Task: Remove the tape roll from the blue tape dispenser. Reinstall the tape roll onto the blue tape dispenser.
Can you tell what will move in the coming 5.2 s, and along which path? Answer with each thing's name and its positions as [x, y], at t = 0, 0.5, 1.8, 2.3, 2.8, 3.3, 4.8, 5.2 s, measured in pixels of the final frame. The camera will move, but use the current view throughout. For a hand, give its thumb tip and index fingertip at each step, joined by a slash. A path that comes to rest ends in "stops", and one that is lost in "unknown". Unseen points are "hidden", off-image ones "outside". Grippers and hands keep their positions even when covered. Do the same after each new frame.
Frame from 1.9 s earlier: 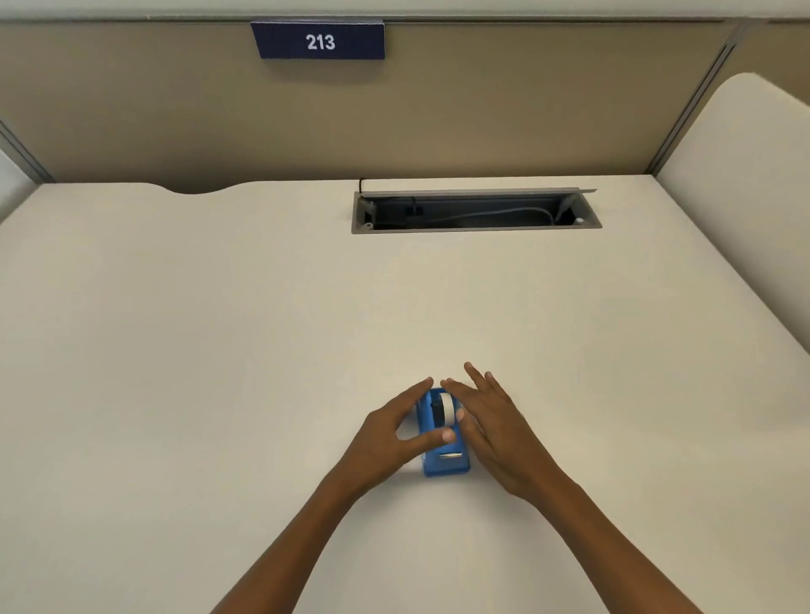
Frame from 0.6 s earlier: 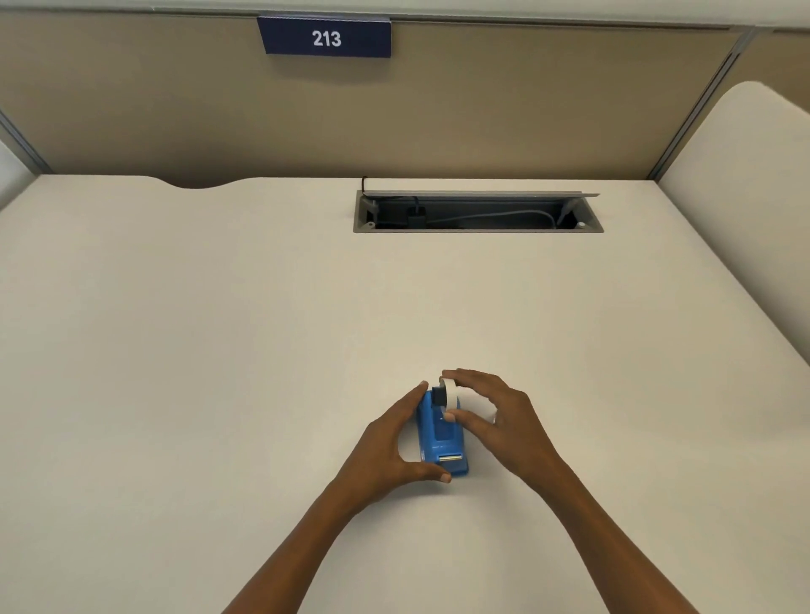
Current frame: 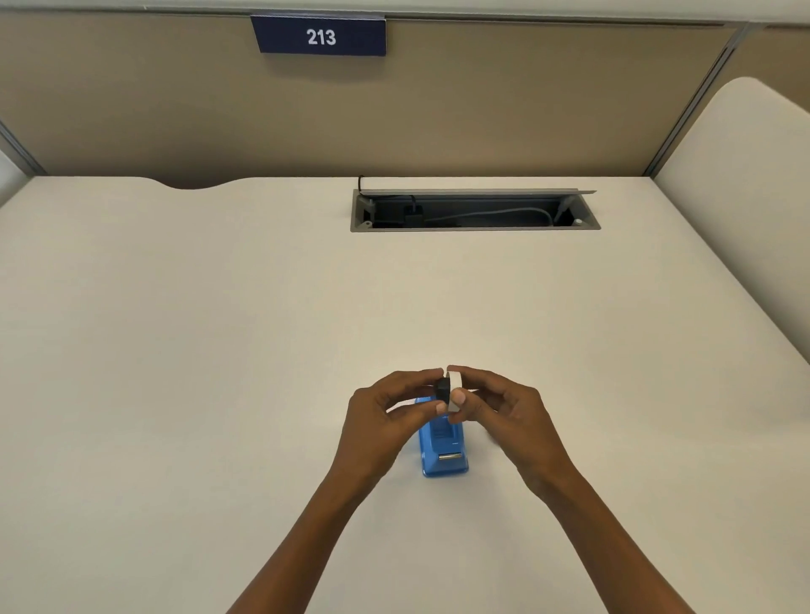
small white tape roll: [454, 390] [451, 396] [439, 346] stops
black dispenser spindle: [443, 389] [439, 395] [421, 393] [424, 392] [436, 402] [448, 406] [445, 429] [445, 397]
larger clear tape roll: hidden hidden [501, 424] [501, 424] [509, 427] [480, 407] [448, 430] [448, 393]
left hand: [439, 403]/[443, 372] [442, 399]/[439, 379] [416, 397]/[413, 379] [417, 396]/[416, 378] [431, 406]/[428, 388] [447, 414]/[443, 391] [449, 437]/[449, 415] [427, 419]/[413, 395]
right hand: [453, 390]/[447, 369] [449, 402]/[442, 377] [433, 361]/[441, 333] [458, 364]/[463, 334] [491, 451]/[480, 410] [477, 431]/[478, 377] [451, 461]/[449, 408] [446, 418]/[452, 371]

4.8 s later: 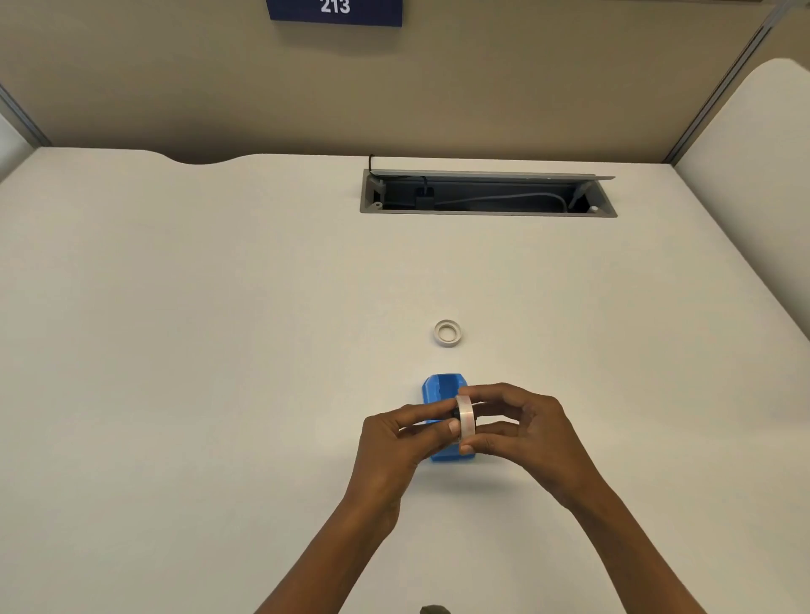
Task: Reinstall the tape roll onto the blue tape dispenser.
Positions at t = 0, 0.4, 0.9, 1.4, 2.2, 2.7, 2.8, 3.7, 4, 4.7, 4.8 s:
black dispenser spindle: [456, 415] [456, 383] [446, 387] stops
larger clear tape roll: [466, 417] [465, 379] [455, 383] [452, 386] [456, 390] stops
left hand: [459, 423]/[459, 401] [437, 405]/[423, 380] [428, 406]/[415, 380] [434, 399]/[425, 379] [457, 400]/[437, 361] [458, 400]/[441, 360] [457, 400]/[441, 363] [456, 406]/[449, 365] stops
right hand: [460, 447]/[460, 395] [456, 404]/[463, 357] [446, 402]/[450, 362] [444, 401]/[448, 364] [477, 390]/[458, 385] [469, 385]/[451, 371] [470, 384]/[452, 371] [477, 391]/[453, 380] [473, 390]/[456, 373] [464, 396]/[454, 374] [462, 396]/[453, 372]

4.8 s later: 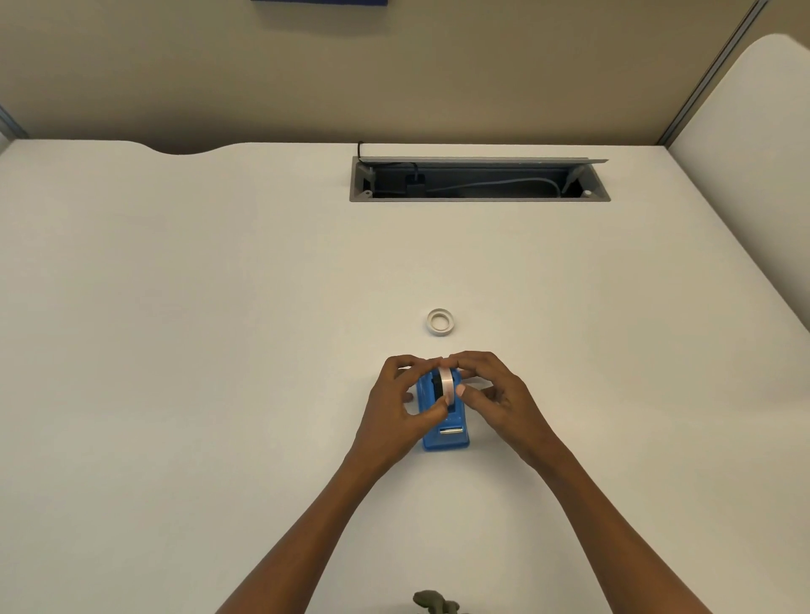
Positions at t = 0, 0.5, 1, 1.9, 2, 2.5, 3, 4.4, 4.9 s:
right hand: [455, 385]/[445, 362] [464, 376]/[447, 357] [463, 386]/[448, 361] [470, 381]/[451, 363] [467, 381]/[449, 361] [478, 385]/[451, 373] [460, 387]/[448, 361] [443, 383]/[443, 361] [461, 352]/[448, 357]

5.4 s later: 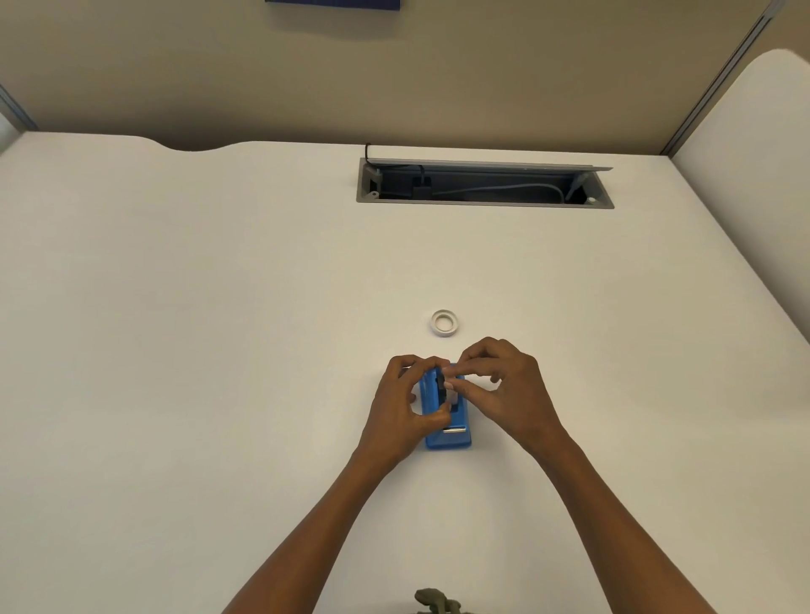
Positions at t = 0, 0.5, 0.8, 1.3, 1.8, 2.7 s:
left hand: [451, 408]/[448, 361] [452, 402]/[441, 349] [457, 453]/[439, 354] stops
right hand: [447, 381]/[444, 368] [450, 374]/[448, 373] [457, 383]/[453, 376] [460, 403]/[459, 401] [456, 428]/[461, 423] [453, 443]/[459, 434]

